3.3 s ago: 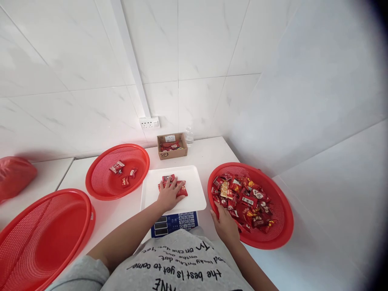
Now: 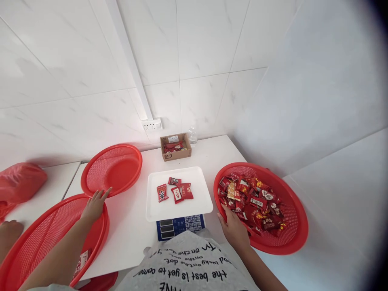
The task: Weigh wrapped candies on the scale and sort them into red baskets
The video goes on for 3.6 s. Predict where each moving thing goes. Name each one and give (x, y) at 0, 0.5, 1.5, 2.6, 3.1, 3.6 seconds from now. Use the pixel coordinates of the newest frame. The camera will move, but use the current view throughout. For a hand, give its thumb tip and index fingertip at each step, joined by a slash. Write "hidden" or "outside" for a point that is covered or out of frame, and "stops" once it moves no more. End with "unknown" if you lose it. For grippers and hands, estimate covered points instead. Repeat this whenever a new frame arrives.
red and white wrapped candies: (169, 193) (169, 193) (173, 194) (120, 186) stops
red wrapped candies: (182, 188) (182, 188) (182, 188) (189, 186) (171, 183) (126, 170)
left hand: (97, 207)/(109, 189) (124, 191)/(126, 185) (179, 195)/(179, 188) (194, 192)/(191, 179) (169, 187)/(173, 181) (148, 177)/(140, 166)

